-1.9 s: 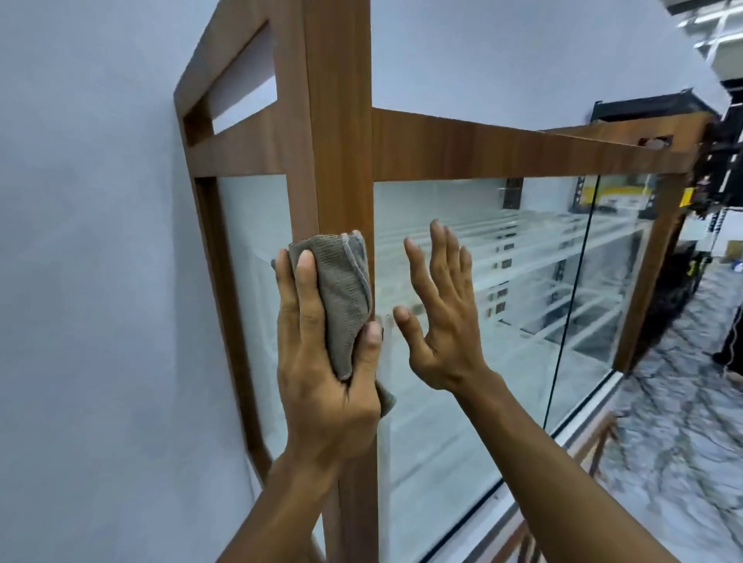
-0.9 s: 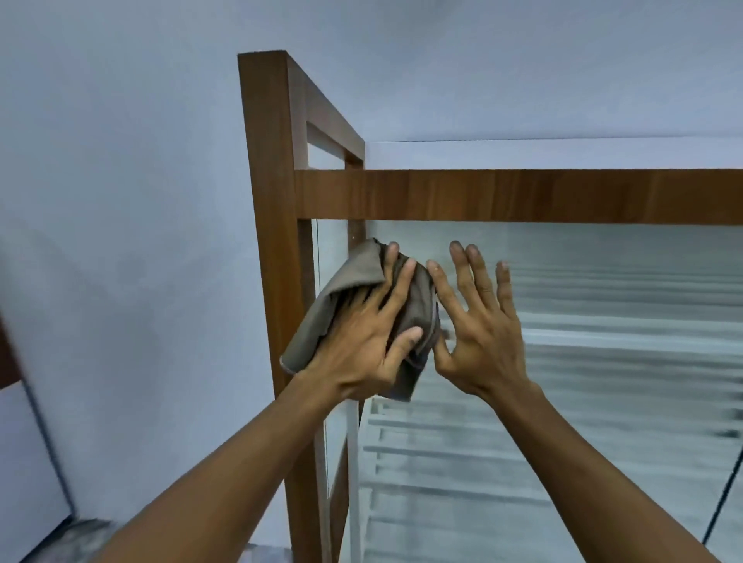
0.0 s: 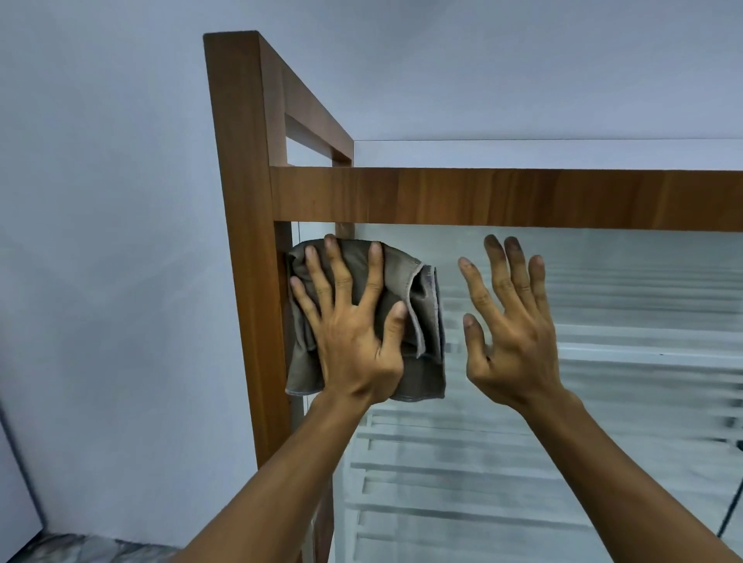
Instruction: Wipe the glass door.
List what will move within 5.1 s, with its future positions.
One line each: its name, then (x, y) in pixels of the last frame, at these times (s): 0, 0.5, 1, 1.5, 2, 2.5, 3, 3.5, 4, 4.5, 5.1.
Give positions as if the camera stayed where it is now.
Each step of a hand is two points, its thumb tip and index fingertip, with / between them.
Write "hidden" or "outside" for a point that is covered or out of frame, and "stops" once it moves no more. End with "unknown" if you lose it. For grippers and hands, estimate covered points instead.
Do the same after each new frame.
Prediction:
gray cleaning cloth: (365, 319) (376, 314) (412, 302) (411, 307) (423, 301) (405, 301) (424, 301) (456, 303) (466, 301) (470, 302) (479, 303)
left hand: (401, 290)/(369, 238) (428, 284)/(373, 234) (466, 267)/(401, 221) (459, 273)/(393, 230) (471, 284)/(426, 226) (449, 289)/(404, 231) (472, 284)/(422, 229) (400, 321)/(384, 262) (398, 321)/(369, 269) (382, 315)/(370, 272) (385, 318)/(368, 272)
right hand: (469, 308)/(471, 252) (494, 304)/(511, 244) (495, 310)/(508, 242) (495, 311)/(508, 244) (498, 311)/(508, 246) (494, 309)/(508, 248) (513, 303)/(530, 243) (405, 306)/(417, 245) (405, 293)/(416, 239) (402, 299)/(416, 244) (409, 304)/(422, 244)

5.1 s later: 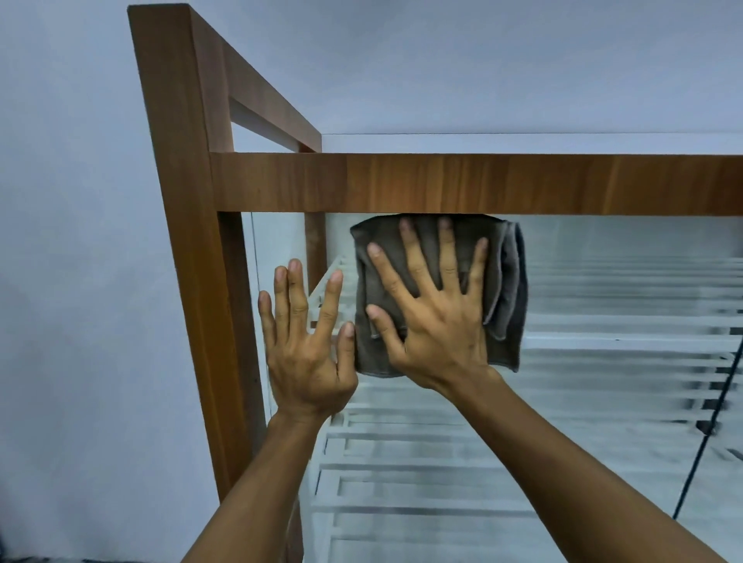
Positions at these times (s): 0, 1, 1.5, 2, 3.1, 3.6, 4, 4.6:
gray cleaning cloth: (439, 294) (538, 294) (567, 297) (628, 297) (663, 309) (645, 346) (626, 347) (605, 319)
left hand: (345, 313)/(325, 266) (434, 287)/(411, 233) (452, 287)/(429, 228) (491, 285)/(466, 231) (557, 290)/(550, 230) (557, 289)/(548, 234) (538, 318)/(525, 261) (479, 356)/(467, 302)
right hand: (368, 298)/(379, 235) (466, 291)/(489, 231) (489, 295)/(516, 233) (544, 293)/(583, 229) (577, 312)/(621, 245) (565, 344)/(613, 284) (549, 346)/(594, 285) (526, 307)/(583, 251)

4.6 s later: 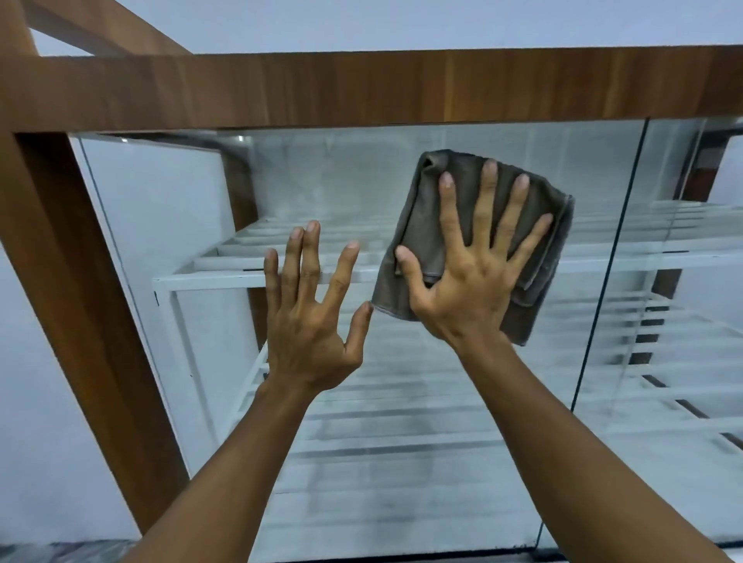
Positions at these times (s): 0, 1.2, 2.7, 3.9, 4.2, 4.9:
gray cleaning cloth: (477, 244) (374, 291) (286, 287) (216, 237) (203, 236) (223, 280)
left hand: (361, 293)/(343, 236) (294, 317)/(277, 257) (321, 284)/(281, 225) (244, 231)/(183, 166) (232, 231)/(184, 162) (261, 272)/(223, 211)
right hand: (402, 238)/(454, 175) (308, 297)/(331, 230) (335, 284)/(358, 214) (313, 271)/(314, 207) (303, 268)/(299, 200) (286, 274)/(300, 206)

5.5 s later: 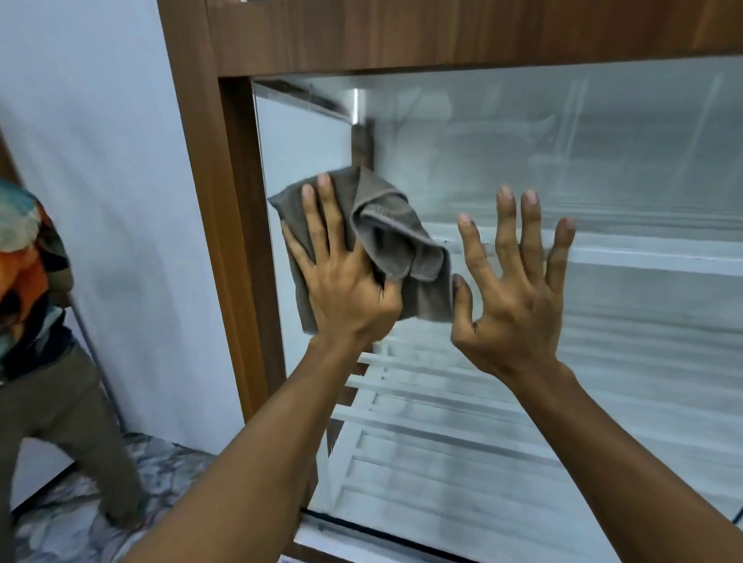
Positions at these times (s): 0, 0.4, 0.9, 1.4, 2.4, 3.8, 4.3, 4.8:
gray cleaning cloth: (358, 252) (361, 291) (374, 303) (383, 353) (364, 355) (451, 364) (460, 373) (479, 397)
left hand: (402, 246)/(362, 183) (404, 287)/(370, 229) (412, 297)/(378, 240) (423, 347)/(395, 295) (405, 347)/(375, 297) (376, 361)/(358, 311) (389, 344)/(368, 293) (389, 341)/(365, 294)
right hand: (464, 265)/(472, 208) (464, 289)/(481, 232) (450, 315)/(475, 261) (459, 318)/(474, 268) (408, 365)/(410, 311) (399, 363)/(424, 313) (409, 368)/(429, 318) (427, 396)/(441, 345)

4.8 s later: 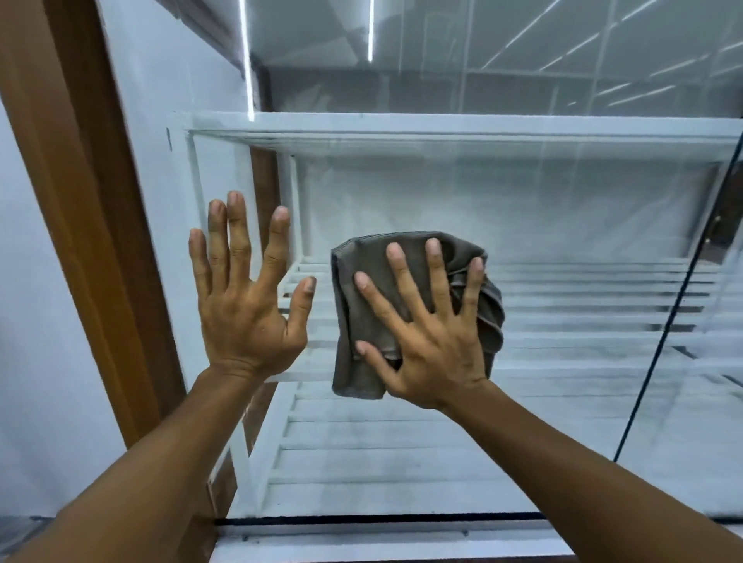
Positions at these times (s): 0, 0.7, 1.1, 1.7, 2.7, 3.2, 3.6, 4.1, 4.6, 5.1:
gray cleaning cloth: (416, 313) (477, 308) (496, 307) (544, 313) (576, 332) (544, 385) (527, 419) (552, 437) (509, 476) (515, 479)
left hand: (307, 265)/(270, 205) (400, 281)/(397, 208) (425, 279)/(423, 212) (459, 281)/(457, 211) (489, 300)/(484, 235) (474, 337)/(474, 276) (453, 390)/(448, 341) (447, 424)/(441, 379) (448, 426)/(441, 379) (513, 483)/(527, 441)
right hand: (358, 328)/(368, 261) (416, 320)/(441, 253) (436, 320)/(463, 253) (478, 321)/(509, 255) (510, 336)/(563, 276) (482, 388)/(520, 328) (470, 423)/(501, 368) (496, 434)/(539, 384) (459, 474)/(494, 428) (486, 477)/(522, 429)

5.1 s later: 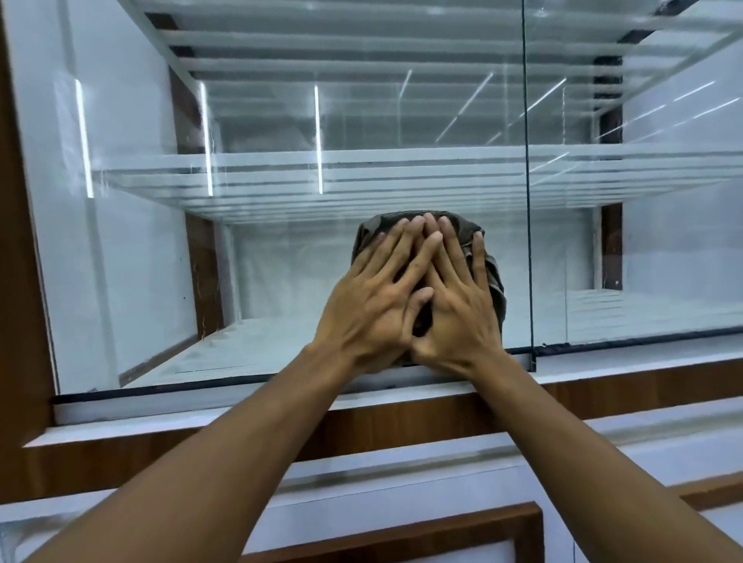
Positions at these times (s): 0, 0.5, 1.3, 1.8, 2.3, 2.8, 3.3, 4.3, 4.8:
gray cleaning cloth: (427, 287) (375, 276) (285, 282) (239, 306) (166, 302) (200, 269) (242, 267) (264, 192) (292, 195)
left hand: (423, 283)/(428, 228) (408, 272)/(400, 214) (347, 287)/(315, 219) (281, 314)/(261, 245) (214, 303)/(182, 232) (251, 272)/(210, 202) (291, 267)/(257, 196) (315, 196)/(280, 125) (343, 195)/(309, 125)
right hand: (400, 302)/(423, 226) (398, 310)/(424, 228) (351, 292)/(364, 229) (317, 311)/(337, 238) (317, 310)/(339, 237) (305, 294)/(328, 226) (325, 304)/(337, 222) (367, 276)/(386, 212) (397, 251)/(423, 191)

